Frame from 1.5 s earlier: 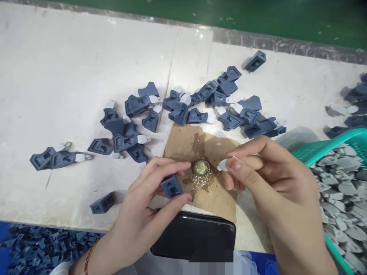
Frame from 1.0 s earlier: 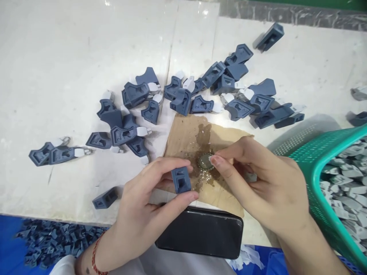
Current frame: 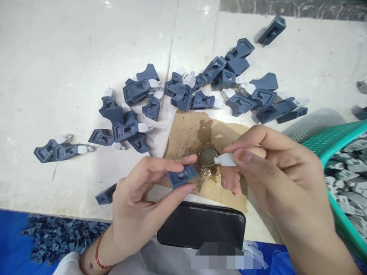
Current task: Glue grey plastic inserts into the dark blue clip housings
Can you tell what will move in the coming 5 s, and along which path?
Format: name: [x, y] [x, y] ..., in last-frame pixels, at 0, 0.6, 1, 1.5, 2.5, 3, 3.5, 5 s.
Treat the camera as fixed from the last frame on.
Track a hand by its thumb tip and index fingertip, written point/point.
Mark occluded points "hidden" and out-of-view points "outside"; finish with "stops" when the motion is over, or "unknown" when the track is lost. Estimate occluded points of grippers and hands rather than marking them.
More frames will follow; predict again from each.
dark blue clip housing: [182, 176] [186, 187] [189, 190] [188, 187] [71, 177] [73, 164] stops
grey plastic insert: [226, 160] [216, 178] [210, 179] [208, 176] [90, 165] [89, 158] stops
dark blue clip housing: [106, 196] [106, 196] [106, 196] [106, 196] [106, 196] [105, 197] [140, 198] [182, 195]
grey plastic insert: hidden hidden hidden hidden hidden hidden [256, 159] [225, 171]
left hand: [192, 183]/[185, 173] [193, 193]/[192, 185] [191, 197]/[195, 190] [193, 195]/[197, 185] [94, 182]/[73, 158] [115, 196]/[117, 183] [150, 196]/[142, 190] [185, 195]/[180, 187]
right hand: [233, 149]/[232, 159] [214, 168]/[225, 181] [206, 166]/[220, 188] [206, 167]/[219, 191] unknown

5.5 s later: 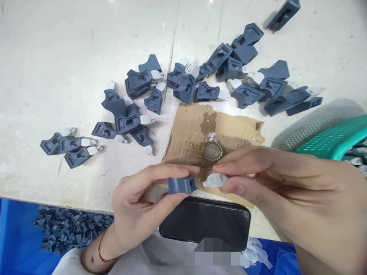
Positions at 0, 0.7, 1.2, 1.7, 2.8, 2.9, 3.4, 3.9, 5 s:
dark blue clip housing: [182, 185] [181, 182] [181, 185] [182, 193] [177, 201] [179, 199] [140, 164] hidden hidden
grey plastic insert: [215, 180] [209, 183] [203, 184] [199, 190] [197, 193] [198, 191] [162, 154] hidden hidden
bunch of assembled blue and grey clips: [114, 125] [114, 125] [114, 125] [114, 125] [114, 125] [114, 125] [114, 125] [60, 112] hidden
bunch of assembled blue and grey clips: [146, 82] [146, 82] [146, 82] [146, 82] [146, 82] [146, 82] [146, 82] [146, 82] [194, 52]
left hand: [188, 190]/[192, 176] [185, 186]/[193, 173] [185, 187]/[196, 176] [186, 192]/[199, 185] [189, 201]/[191, 196] [187, 200]/[191, 193] [160, 165]/[167, 140] [102, 122]/[98, 103] [193, 79]/[196, 57]
right hand: [216, 177]/[220, 181] [218, 179]/[217, 187] [216, 183]/[212, 198] [215, 195]/[200, 209] [197, 198]/[207, 206] [196, 200]/[207, 207] [239, 185]/[216, 183] [259, 169]/[226, 168] [263, 128]/[253, 103]

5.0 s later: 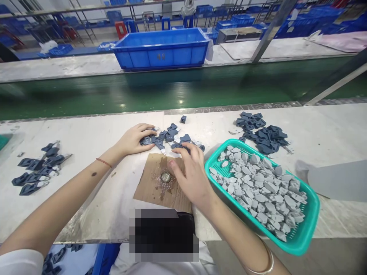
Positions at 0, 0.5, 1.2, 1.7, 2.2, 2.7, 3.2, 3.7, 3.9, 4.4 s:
bunch of assembled blue and grey clips: [148, 139] [92, 143] [39, 151] stops
bunch of assembled blue and grey clips: [170, 137] [170, 137] [178, 140] [123, 136] [66, 144] stops
small bunch of assembled blue and grey clips: [197, 145] [197, 145] [197, 145] [197, 145] [197, 145] [140, 144] [79, 142] hidden hidden hidden
dark blue clip housing: [183, 119] [183, 119] [183, 119] [183, 119] [183, 119] [183, 119] [183, 119] [194, 117] [235, 132] hidden
left hand: [155, 145]/[157, 136] [103, 144]/[103, 138] [177, 150]/[186, 137] [123, 142]/[126, 133] [146, 145]/[149, 136] [165, 141]/[168, 142] [92, 139]/[90, 141] [202, 121]/[196, 112] [224, 125]/[219, 113] [134, 150]/[140, 144]
right hand: [172, 160]/[172, 152] [167, 169]/[165, 159] [160, 177]/[158, 180] [162, 178]/[160, 182] [160, 180]/[158, 184] [161, 182]/[160, 186] [161, 182]/[160, 188] [161, 182]/[159, 187] [161, 182]/[160, 186] [163, 178]/[159, 181]

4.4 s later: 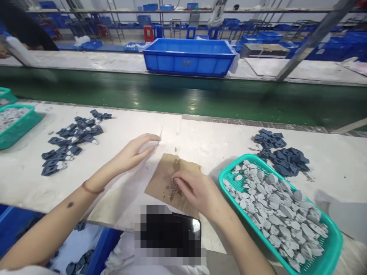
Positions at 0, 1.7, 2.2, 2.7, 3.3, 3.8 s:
bunch of assembled blue and grey clips: [84, 129] [84, 129] [84, 129] [84, 129] [81, 130] [64, 125]
handful of dark blue clip housings: hidden hidden hidden [49, 213] [124, 174] [124, 174]
left hand: [154, 146]/[158, 141] [107, 202]/[103, 198] unknown
right hand: [177, 178]/[171, 181] [184, 177]/[182, 174] [184, 178]/[180, 174] [180, 180]/[176, 176] [182, 173]/[179, 174] [183, 172]/[178, 174]

